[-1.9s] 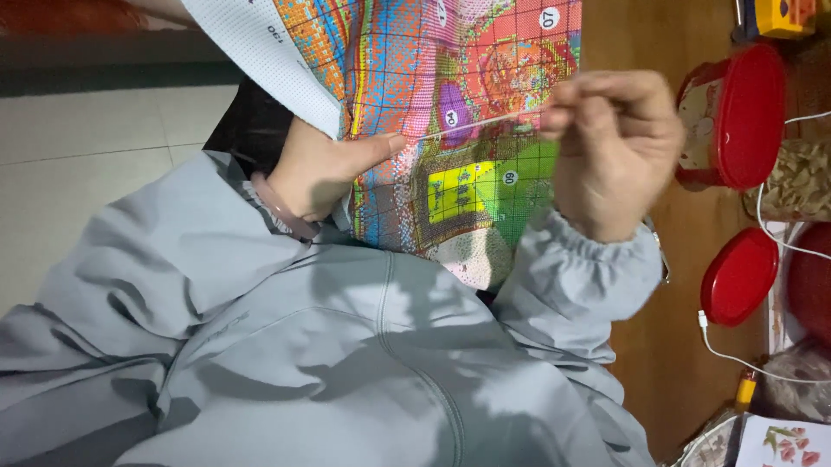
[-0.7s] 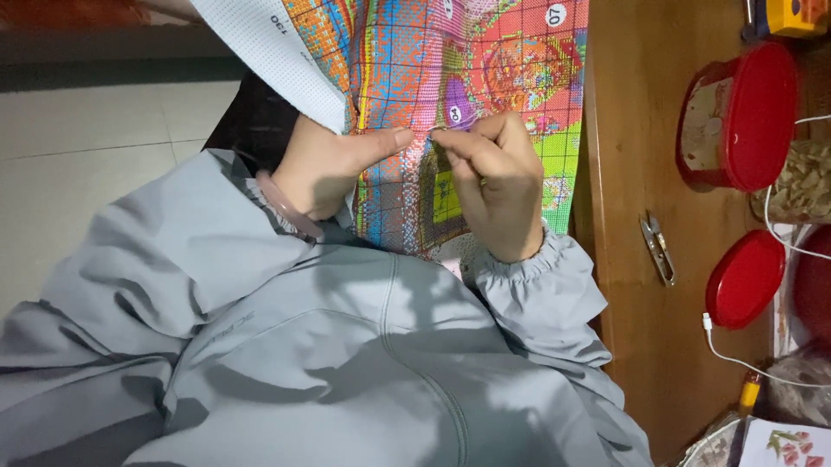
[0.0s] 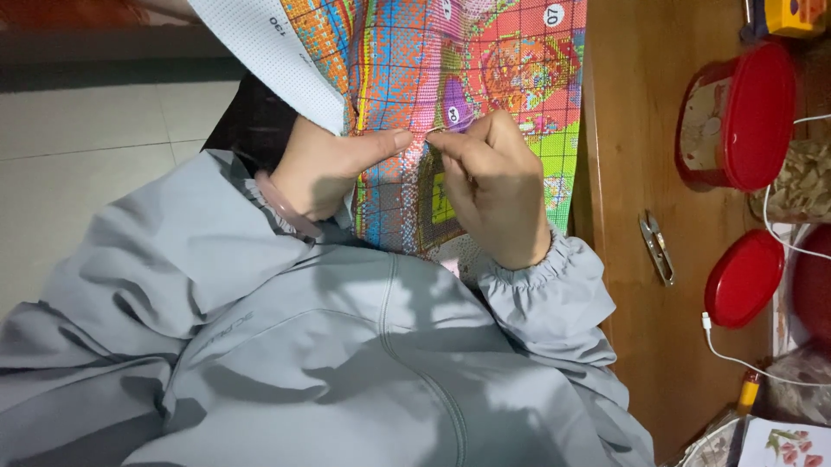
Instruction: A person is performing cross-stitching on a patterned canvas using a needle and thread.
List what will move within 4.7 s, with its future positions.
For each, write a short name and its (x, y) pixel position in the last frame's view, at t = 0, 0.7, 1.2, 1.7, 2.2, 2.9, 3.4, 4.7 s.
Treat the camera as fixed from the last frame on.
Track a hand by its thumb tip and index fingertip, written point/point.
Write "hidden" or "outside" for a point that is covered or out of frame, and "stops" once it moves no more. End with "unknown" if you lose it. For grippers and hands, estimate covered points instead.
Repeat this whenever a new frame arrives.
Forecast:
needle with white thread: (431, 131) (430, 133) (428, 136) (428, 143) (430, 144) (583, 222) (600, 325) (429, 139)
left hand: (429, 131)/(402, 91) (427, 130)/(396, 80) (432, 135)/(392, 82) (427, 133)/(391, 83) (431, 137)/(414, 109) (412, 134)/(407, 89) (414, 134)/(407, 76) (427, 142)/(419, 123)
right hand: (459, 147)/(430, 143) (453, 133)/(436, 136) (450, 136)/(435, 139) (445, 138)/(434, 143) (434, 142)/(433, 138) (641, 259)/(655, 251) (784, 365)/(768, 371) (460, 149)/(433, 140)

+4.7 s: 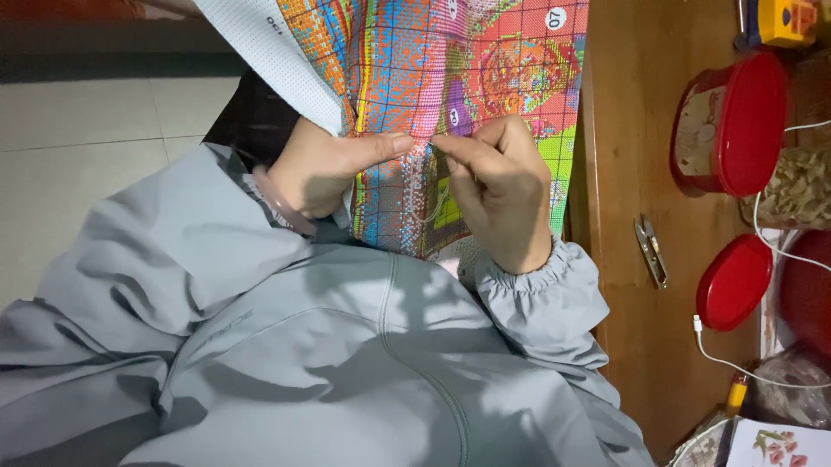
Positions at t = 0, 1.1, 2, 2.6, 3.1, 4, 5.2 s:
needle with white thread: (431, 140) (429, 148) (427, 136) (567, 109) (505, 140) (435, 141) (434, 141)
left hand: (428, 143)/(421, 123) (422, 134)/(412, 103) (429, 123)/(427, 104) (412, 141)/(412, 96) (415, 142)/(412, 101) (438, 135)/(430, 119) (435, 134)/(426, 119)
right hand: (462, 150)/(435, 141) (446, 146)/(433, 146) (439, 135)/(431, 128) (644, 92)/(658, 91) (562, 122)/(551, 124) (470, 148)/(442, 142) (467, 146)/(442, 142)

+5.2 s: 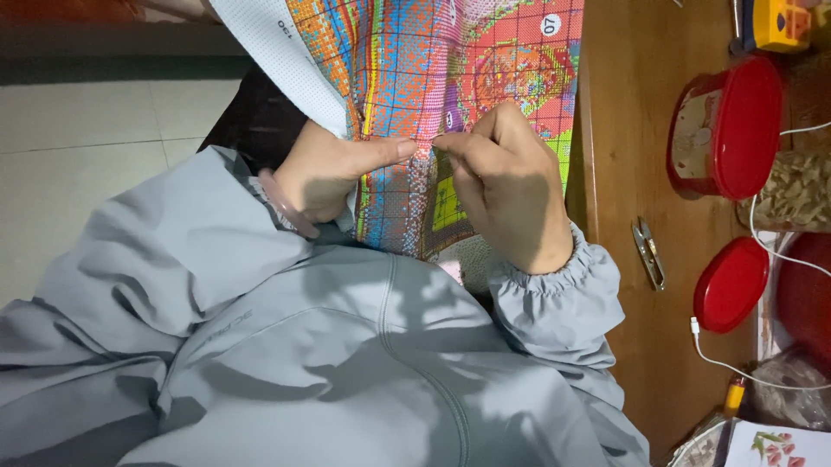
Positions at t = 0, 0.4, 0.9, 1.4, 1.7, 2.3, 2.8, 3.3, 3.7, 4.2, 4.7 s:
needle with white thread: (432, 143) (431, 144) (431, 145) (428, 147) (415, 145) (519, 159) (482, 153) (433, 144) (433, 142) (431, 149) (431, 151)
left hand: (433, 136)/(424, 121) (433, 138)/(417, 127) (420, 116)/(416, 109) (417, 123)/(422, 111) (418, 129)/(422, 116) (417, 142)/(414, 108) (414, 141)/(403, 109) (417, 142)/(412, 102) (424, 139)/(417, 105) (418, 119)/(419, 117) (413, 123)/(418, 115)
right hand: (465, 148)/(440, 143) (461, 136)/(440, 141) (448, 140)/(434, 145) (436, 144)/(433, 143) (425, 139)/(413, 141) (634, 177)/(655, 160) (522, 157)/(502, 150) (456, 155)/(438, 142) (460, 153)/(438, 142) (447, 142)/(435, 150) (444, 146)/(432, 150)

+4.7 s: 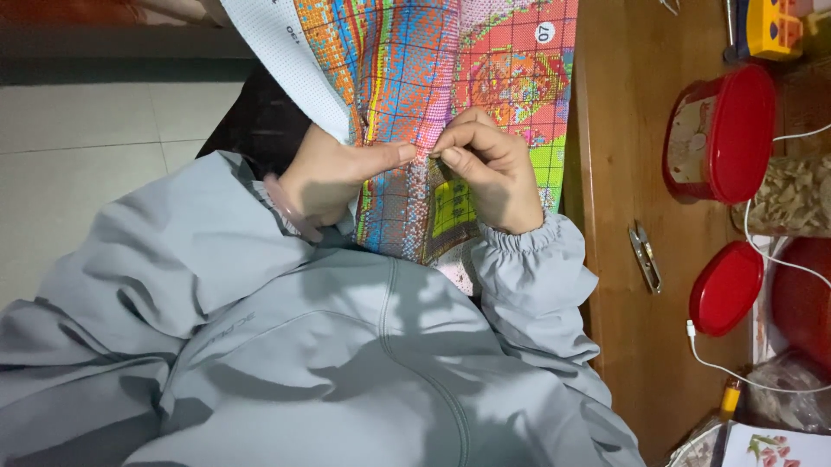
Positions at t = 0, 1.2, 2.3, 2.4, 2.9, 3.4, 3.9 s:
needle with white thread: (431, 154) (571, 163) (431, 148) stops
right hand: (444, 150)/(432, 153) (676, 177)/(706, 166) (463, 154)/(435, 151) stops

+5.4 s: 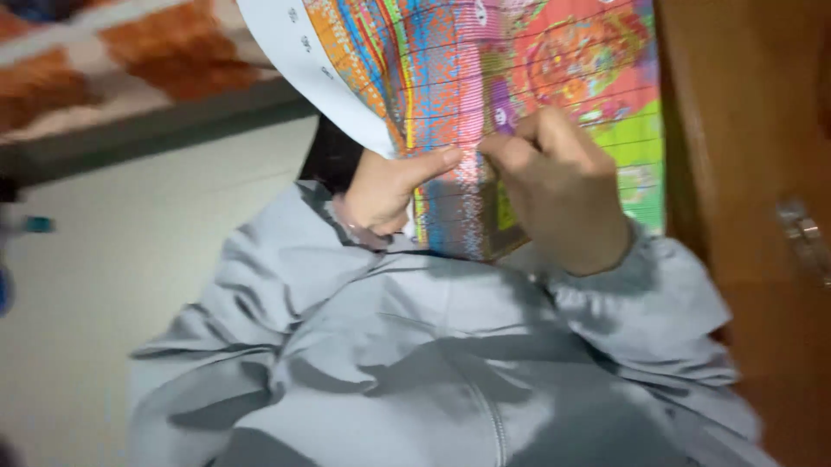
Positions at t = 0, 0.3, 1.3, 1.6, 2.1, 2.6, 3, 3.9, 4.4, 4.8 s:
colorful patterned cross-stitch canvas: (474, 104) (469, 106) (468, 110) (469, 105) (476, 74) (478, 108) (480, 97) (471, 96) (466, 111) (466, 112)
needle with white thread: (479, 145) (489, 156) (482, 153) (485, 149) (507, 148) (484, 161) (483, 159) (493, 192) (690, 285) (637, 374)
left hand: (471, 151)/(456, 104) (459, 153)/(445, 95) (461, 161)/(452, 106) (463, 156)/(456, 104) (477, 153)/(467, 113) (487, 152)/(475, 124) (486, 160)/(474, 126) (473, 144)/(459, 109) (458, 148)/(442, 91) (461, 150)/(430, 73)
right hand: (494, 148)/(486, 145) (528, 163)/(496, 153) (517, 162)/(487, 151) (517, 162)/(490, 152) (542, 172)/(512, 148) (515, 156)/(491, 155) (515, 150)/(494, 155) (508, 195)/(499, 200) outside outside

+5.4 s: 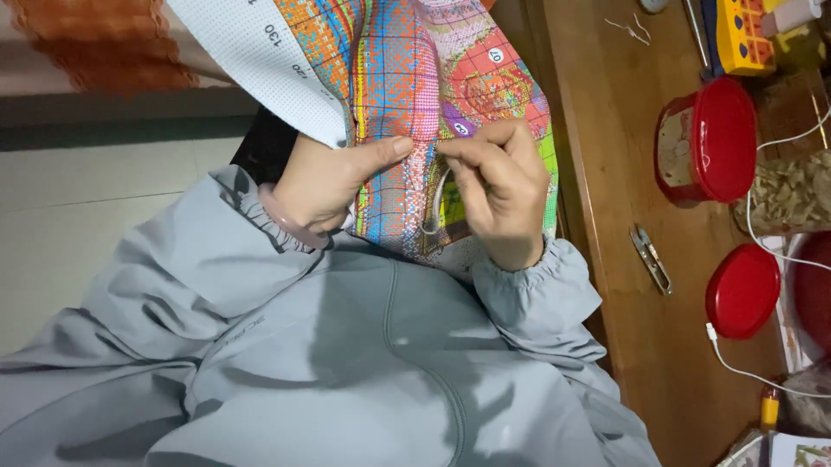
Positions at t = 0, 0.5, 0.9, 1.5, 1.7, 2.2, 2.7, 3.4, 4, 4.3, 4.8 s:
needle with white thread: (438, 150) (433, 146) (432, 147) (432, 154) (430, 157) (423, 159) (416, 158) (641, 103) (442, 154) (434, 148) (435, 146)
left hand: (419, 139)/(410, 106) (424, 130)/(412, 126) (420, 131)/(413, 115) (433, 136)/(405, 100) (435, 134)/(399, 94) (446, 140)/(390, 87) (434, 147)/(400, 90) (410, 145)/(392, 88) (413, 138)/(397, 94) (417, 131)/(402, 108) (427, 134)/(410, 112)
right hand: (460, 153)/(440, 145) (456, 154)/(435, 147) (456, 142)/(438, 141) (451, 149)/(436, 150) (450, 152)/(437, 153) (427, 156)/(421, 143) (425, 143)/(421, 153) (815, 139)/(760, 141) (457, 154)/(445, 154) (459, 152)/(434, 147) (463, 146)/(437, 147)

